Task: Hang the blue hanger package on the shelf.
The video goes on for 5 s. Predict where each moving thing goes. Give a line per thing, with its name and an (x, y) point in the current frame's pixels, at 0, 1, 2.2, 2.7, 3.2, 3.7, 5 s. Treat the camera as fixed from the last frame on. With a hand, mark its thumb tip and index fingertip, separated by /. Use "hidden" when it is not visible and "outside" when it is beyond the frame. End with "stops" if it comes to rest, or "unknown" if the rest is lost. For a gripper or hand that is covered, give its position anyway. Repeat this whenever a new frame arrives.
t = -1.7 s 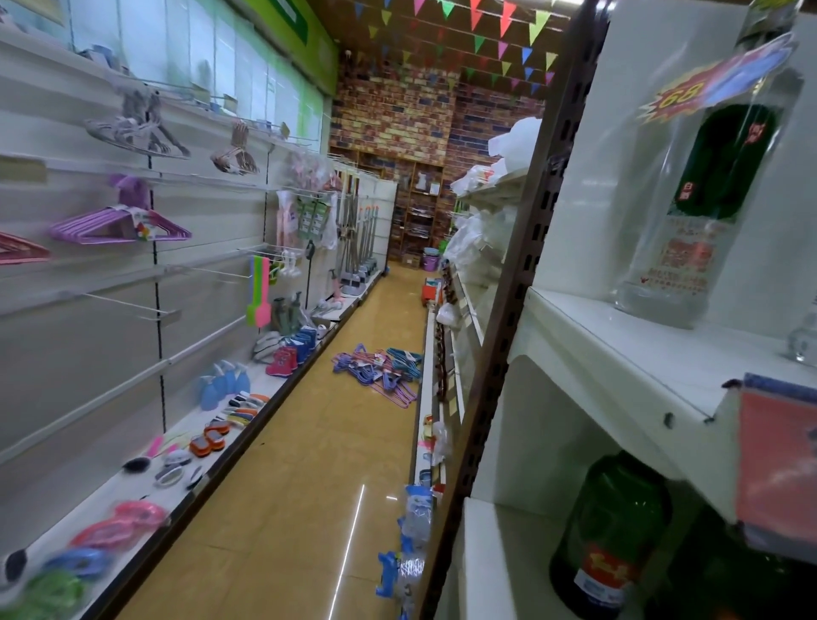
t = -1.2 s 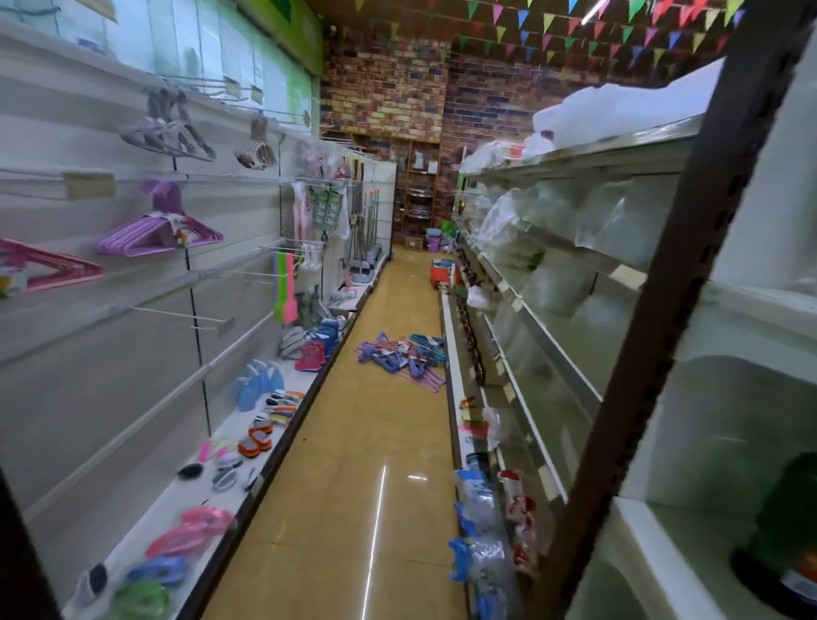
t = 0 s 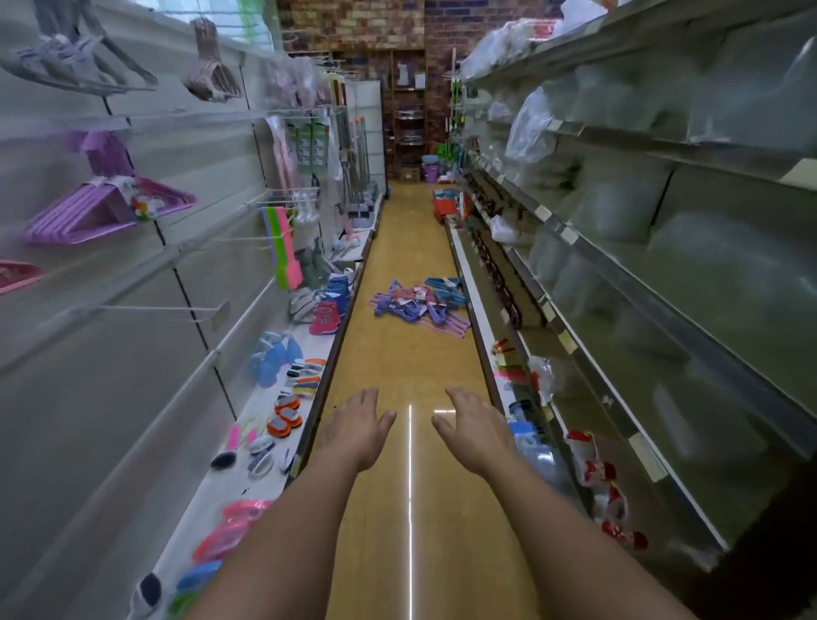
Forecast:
left hand: (393, 406)/(375, 382) (368, 284)/(358, 282) (402, 231)/(395, 232) (398, 218)/(394, 222) (407, 224)/(404, 228) (422, 235)/(419, 239) (440, 291)/(439, 295)
right hand: (433, 410)/(447, 379) (394, 284)/(406, 276) (423, 227)/(430, 226) (418, 214)/(425, 214) (429, 219)/(434, 220) (441, 230)/(445, 234) (442, 299)/(444, 304)

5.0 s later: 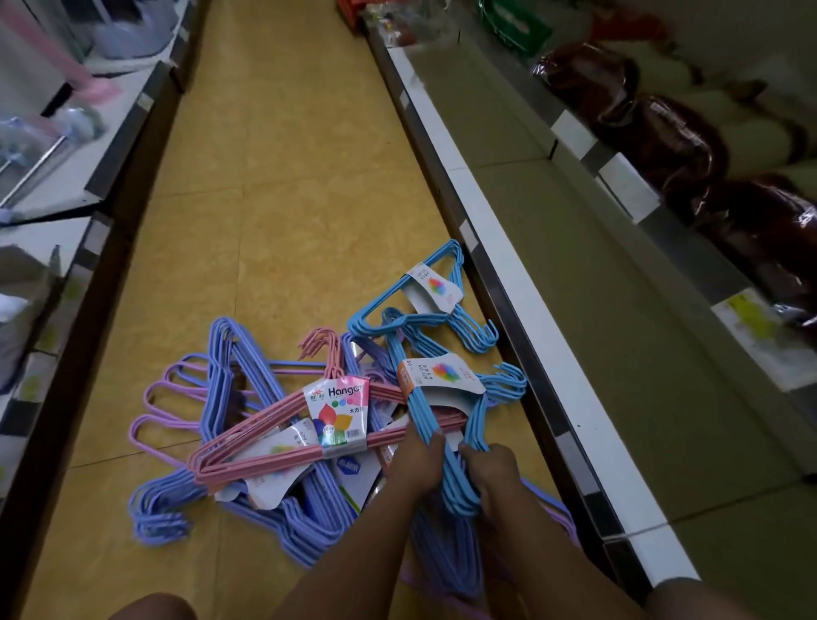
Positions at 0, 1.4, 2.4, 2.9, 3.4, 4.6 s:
light blue hanger package: (443, 386) (455, 415) (270, 280) hidden hidden hidden
left hand: (439, 427)/(431, 429) (422, 407)/(397, 344) outside unknown
right hand: (451, 447)/(460, 458) (521, 451)/(539, 446) outside unknown

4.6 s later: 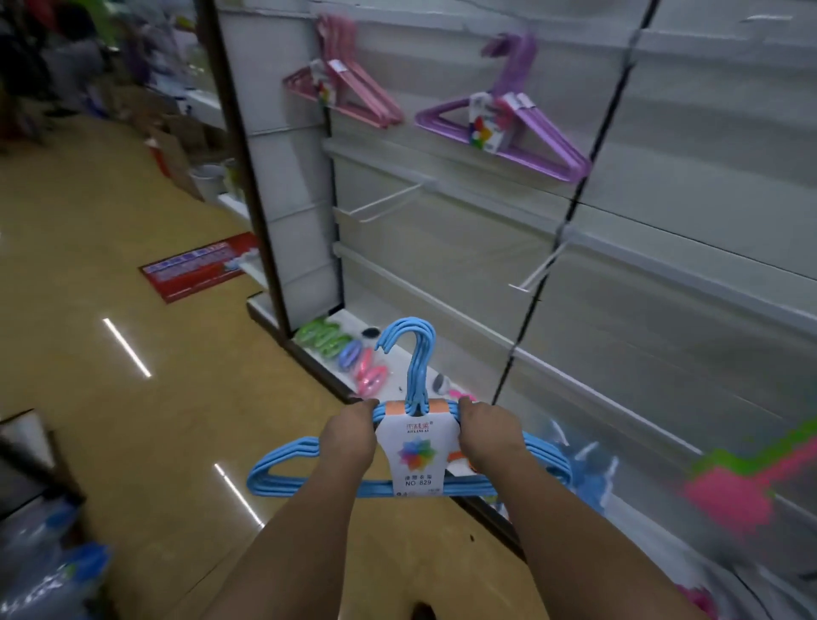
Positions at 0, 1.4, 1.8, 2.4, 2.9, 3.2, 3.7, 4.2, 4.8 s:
light blue hanger package: (416, 449) (290, 239) (323, 238) (446, 212) (567, 230) (629, 241) (718, 216) (694, 194) (673, 203)
left hand: (362, 420)/(379, 399) (264, 213)/(277, 206) (299, 207)/(314, 206) (418, 178)/(428, 169) (536, 178)/(565, 168) (596, 184)/(621, 180) (672, 158)/(697, 154) (659, 130)/(698, 101) (632, 154)/(664, 128)
right hand: (468, 426)/(465, 401) (321, 226)/(323, 224) (358, 221)/(363, 222) (504, 191)/(512, 182) (643, 225)/(652, 221) (721, 241)/(722, 238) outside (786, 193)/(778, 190) (761, 193)/(758, 190)

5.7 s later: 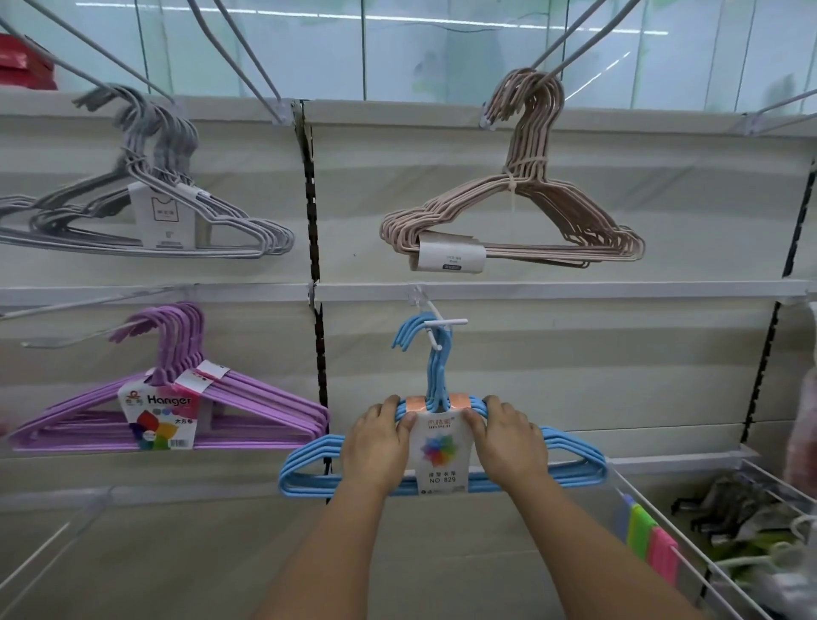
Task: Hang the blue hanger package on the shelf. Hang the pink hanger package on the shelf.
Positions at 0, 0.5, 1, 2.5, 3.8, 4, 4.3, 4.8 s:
light blue hanger package: (439, 446) (422, 449) (430, 442) stops
left hand: (408, 407)/(396, 389) (400, 426)/(375, 391) (422, 472)/(389, 435) unknown
right hand: (468, 405)/(482, 410) (463, 425)/(480, 403) (495, 479)/(516, 458) unknown

